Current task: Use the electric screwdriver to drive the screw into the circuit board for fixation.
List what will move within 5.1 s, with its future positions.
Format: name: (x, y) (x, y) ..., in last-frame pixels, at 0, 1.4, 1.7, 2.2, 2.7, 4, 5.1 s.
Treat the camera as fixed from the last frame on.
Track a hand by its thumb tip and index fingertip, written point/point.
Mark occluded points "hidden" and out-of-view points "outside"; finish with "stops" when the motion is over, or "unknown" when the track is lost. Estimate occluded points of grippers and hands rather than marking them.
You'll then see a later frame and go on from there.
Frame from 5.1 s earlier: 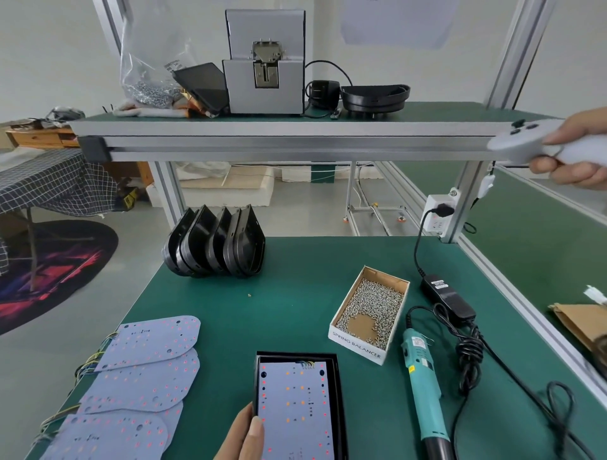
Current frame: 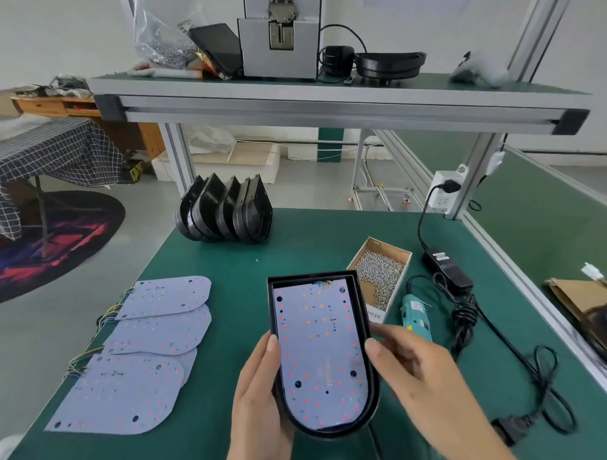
black casing with circuit board: (322, 351) (308, 358) (306, 356) (308, 336) (308, 322) (316, 346) (316, 346)
teal electric screwdriver: (417, 327) (417, 327) (417, 327) (417, 327) (417, 327) (417, 327) (431, 350)
small silver screw: hidden hidden hidden (384, 300) (363, 342) (340, 388) (328, 398)
left hand: (290, 350)/(280, 326) (292, 359)/(292, 347) (291, 357)/(291, 344) (291, 341)/(292, 328) (296, 329)/(292, 312) (337, 403)/(351, 386) (345, 394)/(349, 401)
right hand: (367, 350)/(360, 333) (385, 273)/(375, 280) (385, 272)/(381, 279) (384, 310)/(385, 310) (365, 354)/(361, 355) (338, 377)/(339, 405) (415, 339)/(431, 348)

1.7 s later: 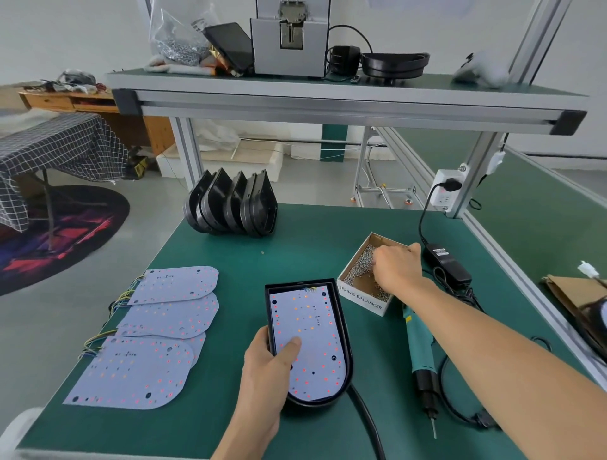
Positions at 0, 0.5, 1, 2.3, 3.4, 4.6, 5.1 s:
black casing with circuit board: (309, 341) (312, 323) (313, 307) (320, 329) stops
teal electric screwdriver: (420, 351) (420, 351) (420, 351) (420, 351) (433, 342) (487, 354) (482, 352)
small silver screw: hidden (386, 289) (365, 323) (343, 367) (332, 374) (378, 379) (374, 378)
left hand: (295, 342)/(295, 330) (296, 326)/(297, 314) (302, 312)/(298, 297) (340, 382)/(353, 365) (348, 371)/(351, 378) (366, 382)/(379, 391) (362, 383)/(376, 393)
right hand: (387, 265)/(383, 272) (385, 299)/(386, 298) (367, 335)/(363, 334) (341, 357)/(341, 382) (414, 328)/(429, 338) (470, 305)/(467, 299) (465, 306)/(462, 299)

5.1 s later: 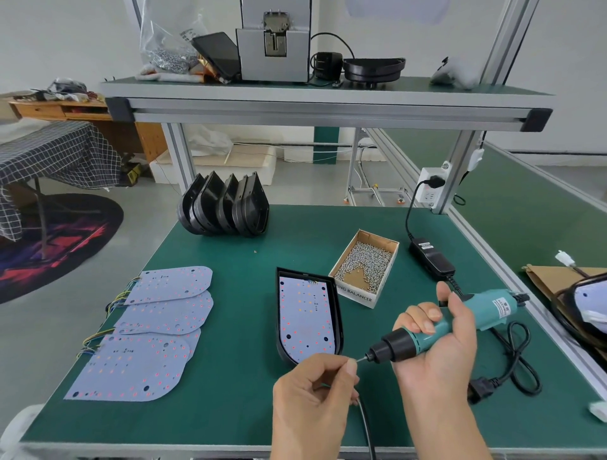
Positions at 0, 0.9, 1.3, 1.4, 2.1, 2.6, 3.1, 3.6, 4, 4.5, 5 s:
black casing with circuit board: (309, 318) (309, 318) (309, 318) (309, 318) (304, 316) (303, 309) (302, 311) (299, 314) (299, 315) (301, 316) (299, 332)
teal electric screwdriver: (448, 325) (419, 323) (434, 320) (436, 317) (433, 318) (429, 308) (421, 310) (405, 313) (403, 312) (399, 315) (450, 306)
small silver screw: (358, 360) (331, 362) (338, 341) (337, 338) (335, 344) (310, 341) (308, 344) (304, 347) (304, 348) (304, 350) hidden
left hand: (348, 366)/(359, 373) (321, 367)/(329, 372) (273, 327)/(269, 334) (281, 304)/(263, 311) (300, 318)/(290, 309) (296, 309)/(287, 305) (296, 309)/(287, 308) (293, 312)/(285, 311) (292, 313)/(284, 312) (294, 314)/(284, 315) (293, 327)/(286, 332)
right hand: (441, 291)/(439, 285) (417, 296)/(412, 287) (443, 287)/(432, 281) (445, 284)/(434, 280) (433, 285)/(422, 284) (409, 279)/(396, 277) (387, 284)/(380, 288) (360, 287)/(362, 295) (354, 290)/(358, 303) (347, 296)/(352, 305) (419, 279)/(413, 284)

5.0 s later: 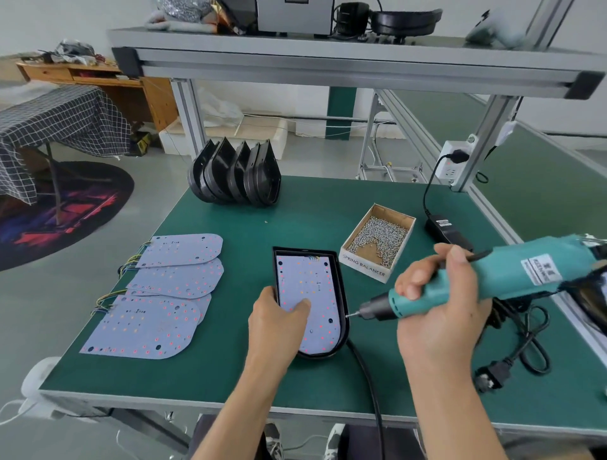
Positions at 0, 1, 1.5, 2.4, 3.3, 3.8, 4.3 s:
teal electric screwdriver: (479, 278) (478, 309) (475, 312) (470, 277) hidden hidden (432, 241)
small silver screw: hidden hidden hidden (336, 296) (328, 311) (334, 305) (320, 262)
left hand: (304, 297)/(297, 301) (367, 249)/(374, 241) (367, 251)/(372, 241) (324, 284)/(334, 304) (316, 298)/(326, 319) (326, 302)/(330, 302) (295, 271)/(276, 274)
right hand: (444, 250)/(437, 256) (459, 280)/(450, 287) (454, 283)/(446, 292) (483, 235)/(466, 245) unknown

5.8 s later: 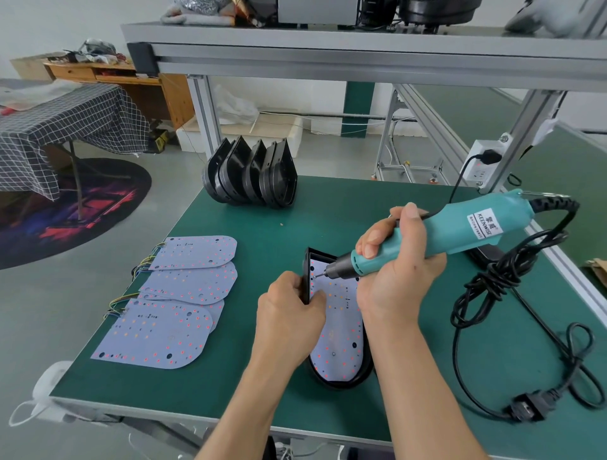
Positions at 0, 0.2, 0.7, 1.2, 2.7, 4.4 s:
black casing with circuit board: (338, 318) (337, 318) (338, 319) (337, 319) (330, 327) (326, 327)
teal electric screwdriver: (432, 237) (431, 237) (428, 237) (430, 238) (438, 249) hidden
small silver screw: (314, 277) (313, 278) (313, 278) (311, 279) (303, 286) hidden
left hand: (318, 290)/(305, 300) (318, 288)/(306, 299) (320, 287)/(309, 298) (319, 289)/(308, 301) (311, 286)/(300, 308) (302, 280)/(292, 313)
right hand: (401, 207)/(394, 216) (396, 208)/(391, 221) (389, 209)/(388, 222) (388, 210)/(388, 225) (387, 220)/(386, 234) unknown

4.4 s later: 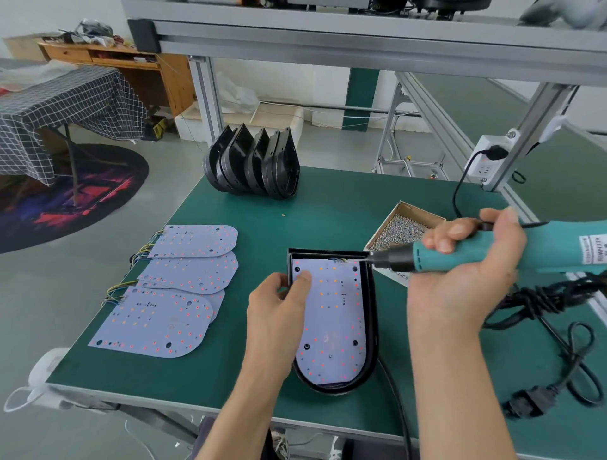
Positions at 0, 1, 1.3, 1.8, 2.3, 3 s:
teal electric screwdriver: hidden (525, 244) (507, 278) (472, 295) (447, 298) (433, 312)
left hand: (306, 272)/(295, 304) (297, 270)/(285, 302) (297, 275)/(282, 304) (301, 283)/(285, 309) (299, 270)/(277, 302) (307, 260)/(281, 304)

